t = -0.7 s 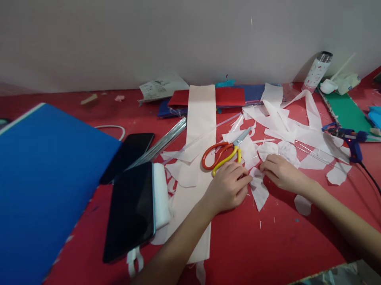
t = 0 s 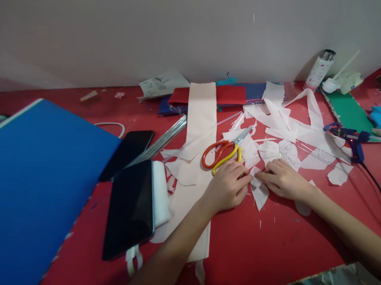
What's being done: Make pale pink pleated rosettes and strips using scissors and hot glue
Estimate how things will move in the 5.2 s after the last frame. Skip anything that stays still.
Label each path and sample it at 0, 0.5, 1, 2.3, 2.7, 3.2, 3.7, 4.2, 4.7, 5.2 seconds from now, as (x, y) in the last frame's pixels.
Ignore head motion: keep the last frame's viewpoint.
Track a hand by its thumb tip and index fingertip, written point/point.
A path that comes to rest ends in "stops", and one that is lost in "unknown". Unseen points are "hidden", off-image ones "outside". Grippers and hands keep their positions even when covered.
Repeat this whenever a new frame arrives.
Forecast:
left hand: (245, 181)/(253, 181) (245, 181)/(253, 181) (245, 181)/(253, 182) (245, 181)/(253, 182) (246, 182)/(254, 182) (247, 183)/(254, 182) (247, 183)/(254, 183) (252, 190)/(259, 183) stops
right hand: (264, 179)/(258, 179) (265, 182)/(256, 177) (265, 183)/(258, 178) (268, 179)/(261, 175) (268, 179)/(262, 174) (268, 179)/(262, 173) (268, 179)/(261, 173) (268, 179)/(261, 175) (268, 178)/(261, 175) (278, 171)/(274, 175)

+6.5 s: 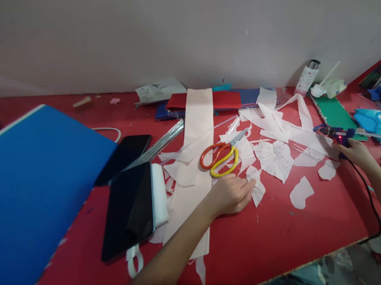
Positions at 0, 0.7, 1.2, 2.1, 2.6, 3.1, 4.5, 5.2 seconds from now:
blue hot glue gun: (339, 134) (338, 133) (300, 145) (282, 164) stops
right hand: (334, 145)/(341, 150) (331, 145)/(327, 145) (294, 156)/(296, 156) (274, 176)/(280, 172) stops

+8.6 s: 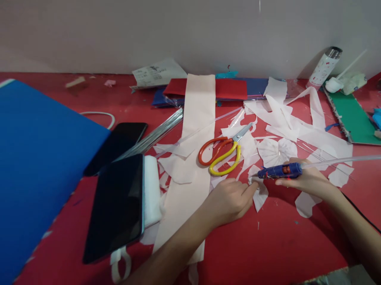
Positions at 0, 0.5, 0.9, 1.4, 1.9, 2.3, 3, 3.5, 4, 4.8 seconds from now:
blue hot glue gun: (285, 171) (284, 171) (283, 172) (287, 169) (288, 169) (285, 171) (286, 170) (293, 166) (302, 156) (303, 153)
left hand: (251, 192)/(254, 190) (251, 192)/(254, 190) (251, 192)/(251, 194) (250, 192)/(255, 189) (250, 192)/(255, 188) (250, 192)/(254, 190) (251, 192)/(255, 189) (250, 192)/(256, 187) (252, 196)/(254, 197) (251, 188)/(256, 175)
right hand: (274, 182)/(282, 177) (274, 182)/(281, 177) (273, 183)/(280, 177) (276, 180)/(282, 174) (278, 179)/(283, 175) (275, 181)/(282, 176) (276, 181)/(284, 176) (283, 175)/(287, 173) (291, 163)/(291, 159) (293, 159)/(298, 162)

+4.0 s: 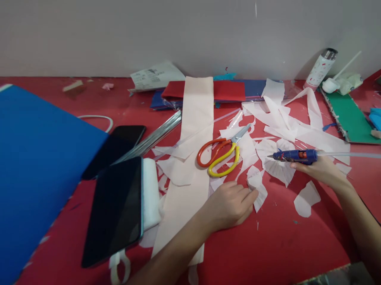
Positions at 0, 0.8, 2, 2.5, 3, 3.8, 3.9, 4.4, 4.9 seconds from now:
blue hot glue gun: (300, 156) (301, 153) (325, 139) (354, 133) (353, 135) stops
left hand: (251, 197)/(253, 198) (250, 188)/(255, 176) (253, 185)/(257, 175) (255, 187)/(259, 174) (249, 182)/(252, 171) (249, 183)/(252, 178) (248, 182)/(251, 177) (252, 186)/(257, 177) (253, 183)/(257, 173)
right hand: (289, 164)/(289, 160) (291, 159)/(297, 162) (312, 142)/(313, 147) (344, 134)/(340, 142) (343, 135)/(346, 140) (341, 145)/(355, 143) (344, 147)/(357, 143) (341, 159)/(342, 158) (279, 167)/(278, 174)

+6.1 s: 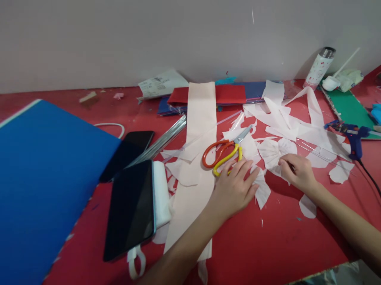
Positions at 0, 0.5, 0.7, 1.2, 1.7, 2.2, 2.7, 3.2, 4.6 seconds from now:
left hand: (256, 182)/(259, 171) (249, 176)/(250, 164) (249, 177)/(252, 166) (247, 173)/(250, 164) (246, 174)/(249, 165) (248, 175)/(252, 167) (249, 173)/(252, 168) (249, 174)/(253, 166) (250, 177)/(256, 172)
right hand: (283, 161)/(280, 168) (283, 162)/(281, 170) (280, 161)/(279, 169) (261, 167)/(258, 165) (257, 166)/(256, 169) (259, 165)/(257, 166) (259, 166)/(257, 169) (259, 165)/(256, 168) (265, 168)/(260, 171)

